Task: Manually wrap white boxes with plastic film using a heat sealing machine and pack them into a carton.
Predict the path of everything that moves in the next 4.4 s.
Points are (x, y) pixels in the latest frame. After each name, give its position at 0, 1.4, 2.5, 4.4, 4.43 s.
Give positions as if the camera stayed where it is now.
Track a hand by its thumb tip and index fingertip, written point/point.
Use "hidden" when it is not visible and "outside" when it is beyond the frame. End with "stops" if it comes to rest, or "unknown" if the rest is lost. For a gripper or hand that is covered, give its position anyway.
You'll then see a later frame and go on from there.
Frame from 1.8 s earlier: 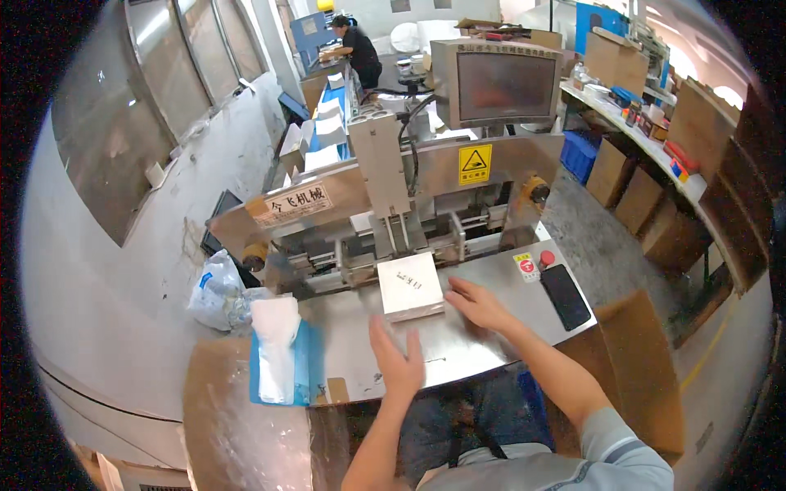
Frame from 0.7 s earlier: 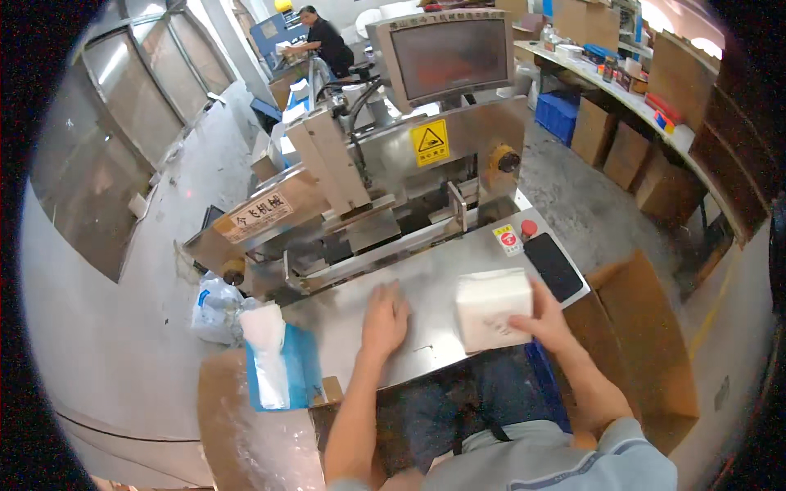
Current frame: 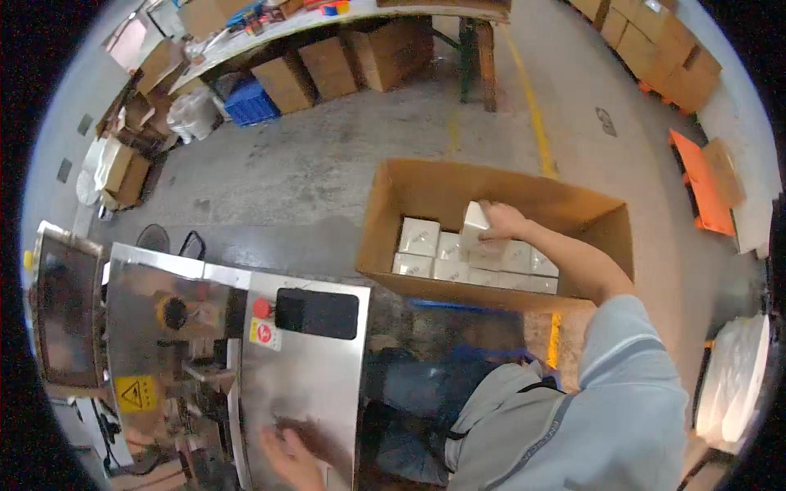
white wrapped box with printed characters: (484, 233) (481, 234) (452, 239) stops
left hand: (291, 435)/(272, 428) (334, 418)/(299, 413) (331, 420)/(296, 414) (329, 428)/(300, 423) (330, 428)/(302, 424)
right hand: (484, 236)/(484, 205) (459, 248)/(460, 243) (460, 284)/(471, 289) (444, 268)/(446, 261) (436, 264)/(436, 258)

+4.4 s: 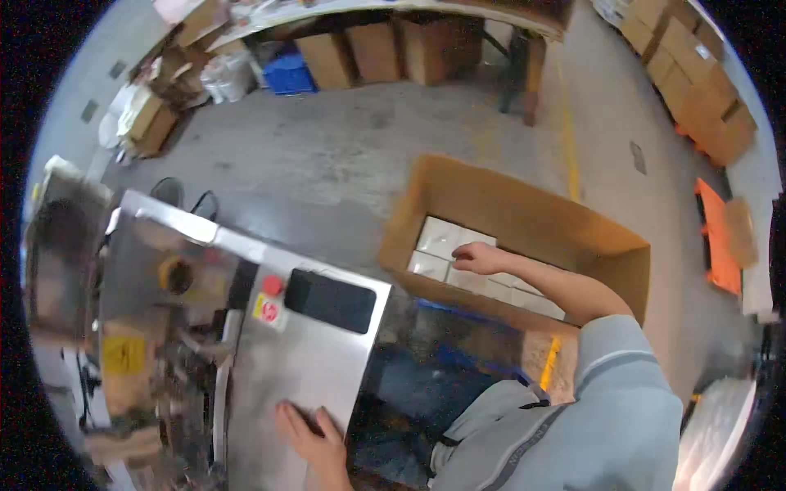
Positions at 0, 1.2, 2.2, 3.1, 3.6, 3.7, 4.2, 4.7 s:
clear plastic film bag: hidden outside (355, 486) outside (294, 453) (276, 449) (249, 417) (251, 425)
left hand: (320, 415)/(292, 406) outside (348, 482)/(355, 485) outside (250, 449)/(262, 453) (232, 445)/(243, 448) (211, 399)/(206, 400) (314, 440)/(286, 441)
right hand: (458, 266)/(458, 260) (400, 339)/(388, 325) (348, 482)/(347, 476) (427, 490)/(424, 480) (267, 411)/(271, 404) (244, 406)/(248, 400) (222, 410)/(207, 392) (241, 412)/(214, 388)

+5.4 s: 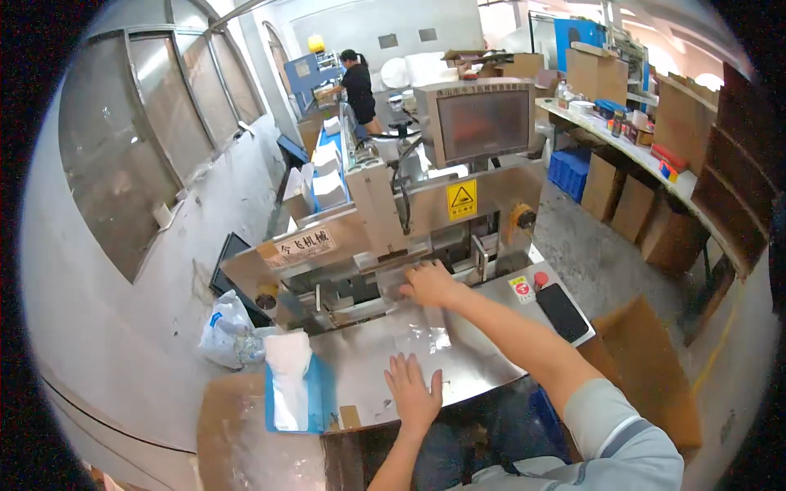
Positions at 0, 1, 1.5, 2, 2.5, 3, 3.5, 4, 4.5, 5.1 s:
white wrapped box with printed characters: hidden (411, 312) (411, 312) (417, 328) (477, 375) (633, 346) (613, 430) (581, 431) hidden hidden
left hand: (443, 376)/(418, 359) (415, 367)/(392, 359) (397, 360)/(378, 348) (406, 334)/(395, 336) (435, 341)/(416, 323) (436, 304)/(417, 308) (472, 372)/(462, 347) (470, 370)/(461, 345) (491, 395)/(487, 384) (247, 442)/(248, 451)
right hand: (407, 292)/(412, 272) (466, 356)/(467, 353) (461, 349)/(461, 333) (444, 342)/(442, 328) (492, 380)/(488, 343) (638, 361)/(662, 326) (617, 429)/(623, 432) (587, 451)/(591, 453) (603, 351)/(605, 339) (604, 354)/(608, 335)

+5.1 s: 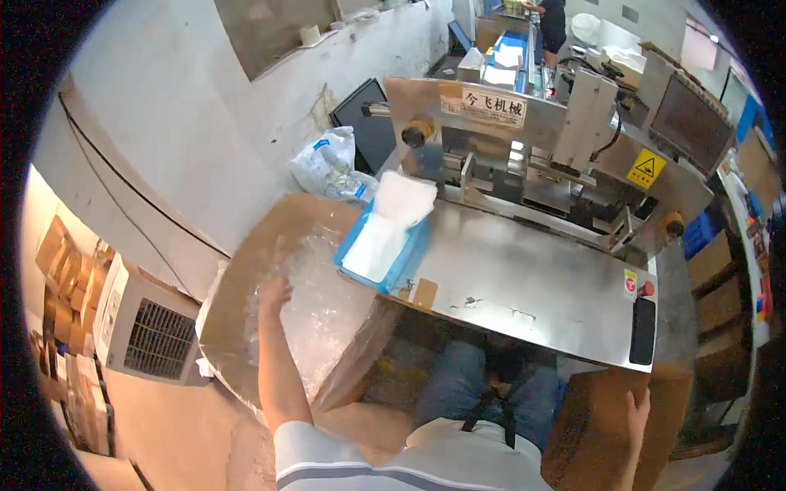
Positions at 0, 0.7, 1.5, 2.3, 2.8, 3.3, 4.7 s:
clear plastic film bag: (285, 280) (373, 208) (522, 357) (530, 387) (547, 365) (523, 373) (531, 241)
left hand: (290, 267)/(284, 276) (373, 182)/(369, 183) (524, 368)/(528, 360) (532, 372)/(523, 376) (540, 383)/(547, 366) (506, 362)/(498, 358) (528, 309)/(520, 278)
right hand: (634, 395)/(648, 383) (627, 395)/(636, 384) (551, 369)/(551, 356) (572, 375)/(576, 369) (548, 384)/(556, 379) (554, 390)/(550, 386) (542, 219)/(554, 203)

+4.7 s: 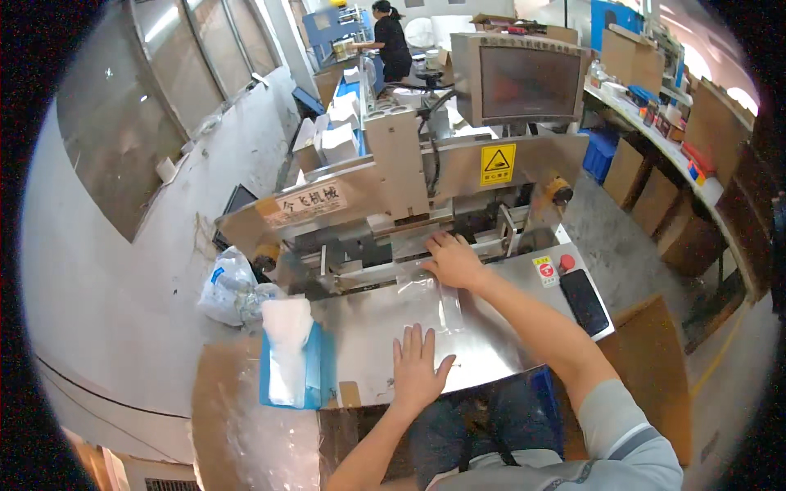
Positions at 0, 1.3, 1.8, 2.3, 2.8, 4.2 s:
white wrapped box with printed characters: hidden (429, 292) (429, 292) (428, 290) (475, 373) (625, 417)
left hand: (456, 357)/(433, 335) (444, 349)/(398, 330) (441, 350)/(400, 329) (413, 296)/(405, 294) (466, 397)/(445, 366) (489, 352)/(479, 326)
right hand: (430, 266)/(435, 243) (427, 249)/(433, 231) (485, 323)/(486, 303) (454, 296)/(457, 281) (510, 390)/(498, 326) (630, 417)/(633, 422)

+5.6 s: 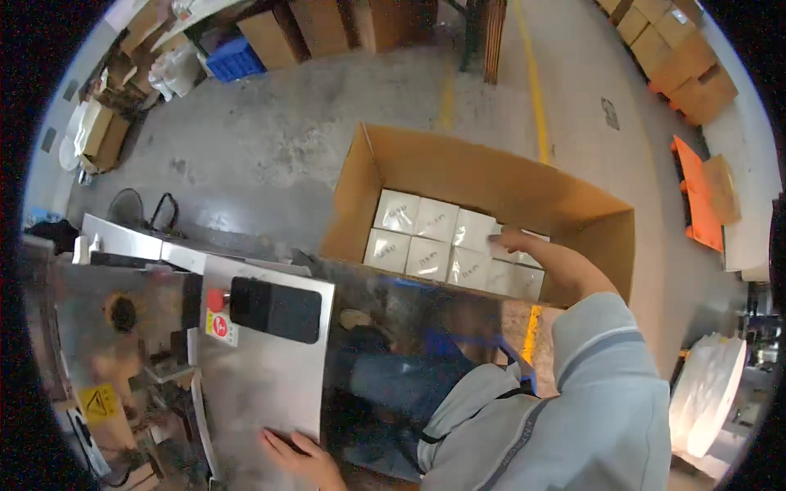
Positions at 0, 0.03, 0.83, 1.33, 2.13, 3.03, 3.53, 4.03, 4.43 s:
white wrapped box with printed characters: (475, 231) (474, 232) (471, 236) (443, 257) (403, 352) (473, 236) hidden hidden hidden
left hand: (296, 435)/(269, 432) (296, 435)/(269, 432) (290, 438)/(264, 433) (296, 435)/(270, 434) (394, 389)/(361, 357) (301, 398)/(276, 392) (306, 396)/(295, 390) outside outside
right hand: (489, 243)/(502, 241) (491, 241)/(504, 240) (477, 244)/(478, 234) (484, 258)/(481, 258) (452, 353)/(414, 299) (484, 242)/(482, 247) (435, 234)/(426, 228) (396, 249)/(385, 239) (324, 315)/(310, 299)

